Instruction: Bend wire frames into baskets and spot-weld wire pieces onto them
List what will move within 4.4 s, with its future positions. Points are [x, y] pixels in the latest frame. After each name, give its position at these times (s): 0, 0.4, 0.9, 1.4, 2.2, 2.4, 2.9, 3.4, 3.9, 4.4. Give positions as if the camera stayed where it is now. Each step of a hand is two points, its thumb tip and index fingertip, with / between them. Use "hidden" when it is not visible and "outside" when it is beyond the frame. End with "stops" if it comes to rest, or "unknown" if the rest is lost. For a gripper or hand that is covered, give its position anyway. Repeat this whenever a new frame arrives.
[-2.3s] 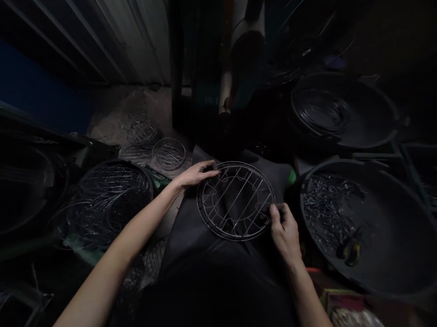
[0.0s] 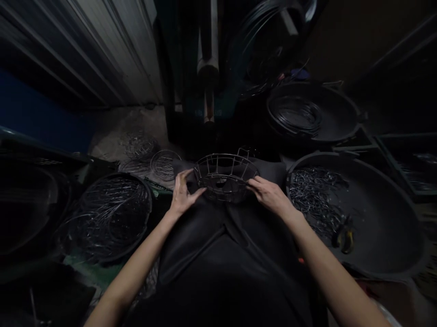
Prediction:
round wire basket: [226, 178] [231, 175] [226, 178] [234, 179] [233, 181] [228, 180] [224, 164] [214, 141] [213, 135] [210, 131]
small bent wire piece: hidden hidden hidden hidden [255, 190] [237, 176] [229, 156] [215, 136] [214, 130] [212, 125]
left hand: [206, 189]/[195, 170] [220, 180]/[217, 140] [213, 181]/[207, 158] [221, 182]/[225, 163] [216, 185]/[222, 158] [215, 183]/[224, 157] [209, 172]/[221, 150] [199, 151]/[205, 131] [200, 144]/[204, 124] [198, 140]/[201, 120]
right hand: [247, 186]/[248, 191] [250, 186]/[248, 190] [295, 194]/[293, 192] [299, 217]/[301, 213] [257, 191]/[258, 193] [237, 178]/[241, 182] [227, 163]/[230, 165] [214, 142]/[217, 144] [213, 137]/[215, 138] [210, 133]/[213, 134]

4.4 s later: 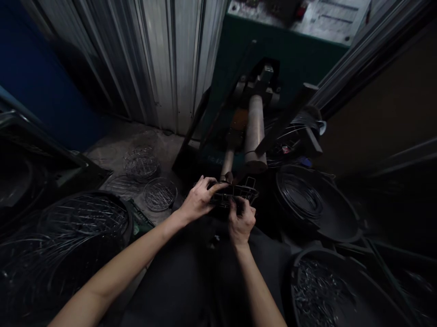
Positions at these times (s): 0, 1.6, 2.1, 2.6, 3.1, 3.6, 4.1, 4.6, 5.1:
round wire basket: [231, 197] [232, 244] [236, 246] [237, 233] [228, 209] [228, 198] [227, 193] [231, 215] [234, 249]
small bent wire piece: hidden hidden [267, 287] [248, 225] [234, 203] [233, 193] [233, 190] hidden hidden
left hand: [214, 199]/[226, 184] [211, 242]/[215, 209] [218, 243]/[231, 217] [220, 229]/[240, 218] [214, 213]/[226, 198] [214, 201]/[225, 188] [215, 195]/[225, 185] [217, 219]/[228, 201] [211, 256]/[216, 221]
right hand: [231, 200]/[231, 199] outside [274, 295]/[271, 295] [246, 228]/[245, 232] [234, 207]/[231, 210] [232, 198]/[230, 199] [232, 195]/[230, 196] [304, 274]/[305, 271] outside/[309, 325]

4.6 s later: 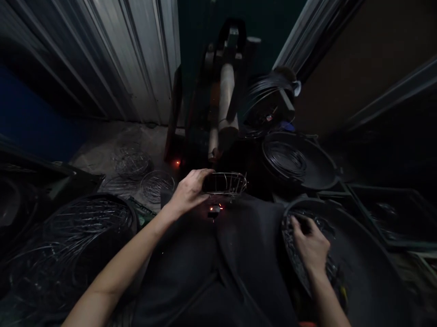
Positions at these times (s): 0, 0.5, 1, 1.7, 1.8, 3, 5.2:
round wire basket: [221, 184] [229, 213] [229, 206] [219, 185] [219, 181] [217, 167] [223, 213]
small bent wire piece: hidden hidden [266, 226] [222, 179] [221, 176] [218, 163] hidden
left hand: [209, 191]/[215, 172] [210, 223]/[208, 193] [210, 214]/[215, 189] [205, 192]/[213, 174] [205, 189]/[212, 172] [205, 176]/[211, 160] [205, 217]/[205, 188]
right hand: [289, 219]/[291, 217] [299, 260]/[300, 258] [269, 225]/[270, 227] [223, 184]/[223, 188] [221, 181]/[222, 185] [219, 169]/[219, 173] [313, 251]/[319, 259]

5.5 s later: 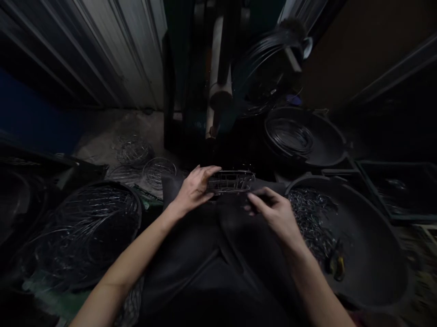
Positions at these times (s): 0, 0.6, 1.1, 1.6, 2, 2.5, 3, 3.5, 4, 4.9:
round wire basket: [227, 183] [215, 171] [207, 162] [211, 158] [210, 150] [209, 148] [209, 148] [213, 146] [221, 184] [224, 188]
small bent wire piece: [247, 193] [222, 166] [216, 158] [216, 150] [214, 144] [212, 140] [213, 141] [214, 139] hidden hidden
left hand: [213, 191]/[219, 169] [203, 175]/[214, 161] [199, 168]/[208, 156] [194, 165]/[207, 147] [200, 159]/[205, 141] [200, 157]/[204, 138] [199, 156]/[205, 138] [201, 155]/[203, 137] [211, 184]/[220, 162] [205, 193]/[205, 170]
right hand: [248, 194]/[253, 198] [223, 167]/[225, 172] [215, 160]/[218, 164] [215, 153]/[217, 157] [214, 147]/[215, 150] [213, 143]/[214, 147] [214, 143]/[214, 146] [214, 142]/[214, 145] [303, 223]/[306, 224] [295, 219]/[290, 218]

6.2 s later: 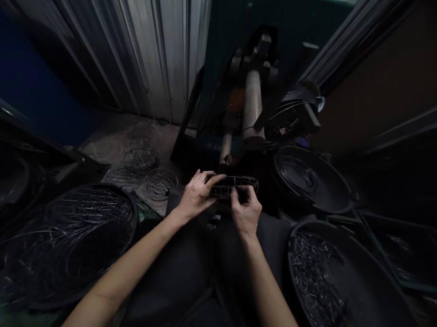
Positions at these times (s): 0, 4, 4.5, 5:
round wire basket: [229, 188] [242, 210] [234, 202] [231, 189]
small bent wire piece: hidden hidden [243, 200] [236, 189]
left hand: [215, 195]/[224, 176] [231, 214]/[236, 190] [219, 201]/[235, 188] [212, 192]/[227, 180]
right hand: [233, 188]/[234, 191] [284, 257]/[276, 254] [244, 200]/[245, 204] [236, 191]/[236, 196]

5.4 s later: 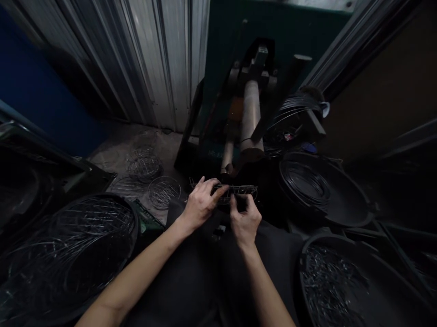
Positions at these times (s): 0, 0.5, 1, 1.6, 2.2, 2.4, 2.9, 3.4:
round wire basket: [228, 195] [229, 187] [229, 184] [237, 203] [234, 232] [232, 234] [236, 227] [234, 213]
small bent wire piece: [233, 191] [233, 184] [232, 182] hidden hidden hidden hidden hidden
small bent wire piece: hidden hidden hidden hidden hidden hidden [300, 275] [244, 212]
left hand: [212, 196]/[226, 186] [216, 190]/[227, 180] [217, 186]/[226, 176] [216, 209]/[226, 190] [200, 228]/[192, 199] [204, 245]/[197, 208] [216, 234]/[223, 208] [220, 219]/[232, 199]
right hand: [233, 196]/[234, 199] [233, 189]/[234, 193] [233, 186]/[234, 190] [291, 237]/[296, 227] [314, 315]/[315, 319] unknown

